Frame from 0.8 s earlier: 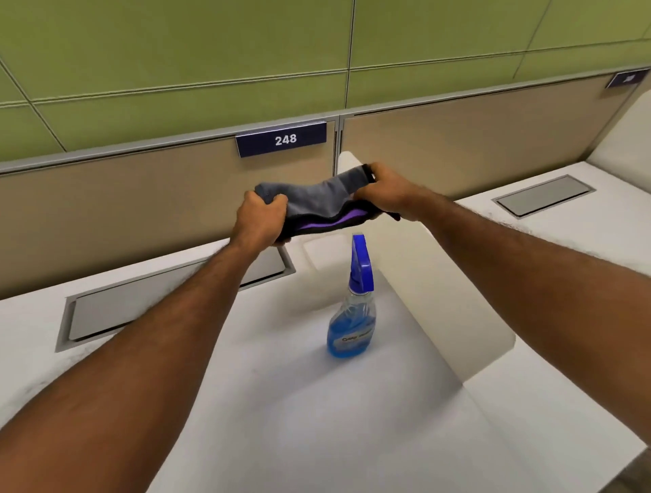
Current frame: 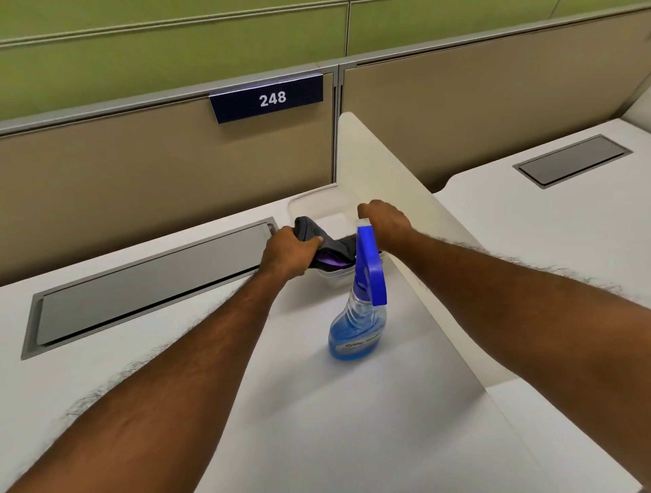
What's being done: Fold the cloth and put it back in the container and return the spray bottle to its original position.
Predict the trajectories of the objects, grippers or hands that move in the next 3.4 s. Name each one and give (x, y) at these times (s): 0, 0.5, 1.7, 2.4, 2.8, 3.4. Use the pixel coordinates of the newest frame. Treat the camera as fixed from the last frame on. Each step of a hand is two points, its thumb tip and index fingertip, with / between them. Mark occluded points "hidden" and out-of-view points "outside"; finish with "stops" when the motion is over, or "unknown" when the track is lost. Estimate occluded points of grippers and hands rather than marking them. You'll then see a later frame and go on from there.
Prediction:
blue spray bottle: (360, 305) (360, 305) (359, 309) (362, 210) (346, 160) (337, 185)
left hand: (319, 236)/(299, 235) (328, 238)/(300, 232) (253, 371)/(232, 338) (247, 337)/(228, 309) (253, 328)/(234, 303) (336, 269)/(316, 250)
right hand: (361, 238)/(365, 220) (350, 258)/(354, 250) (330, 319)/(350, 290) (337, 210)/(347, 195) (321, 151)/(336, 138) (317, 176)/(330, 167)

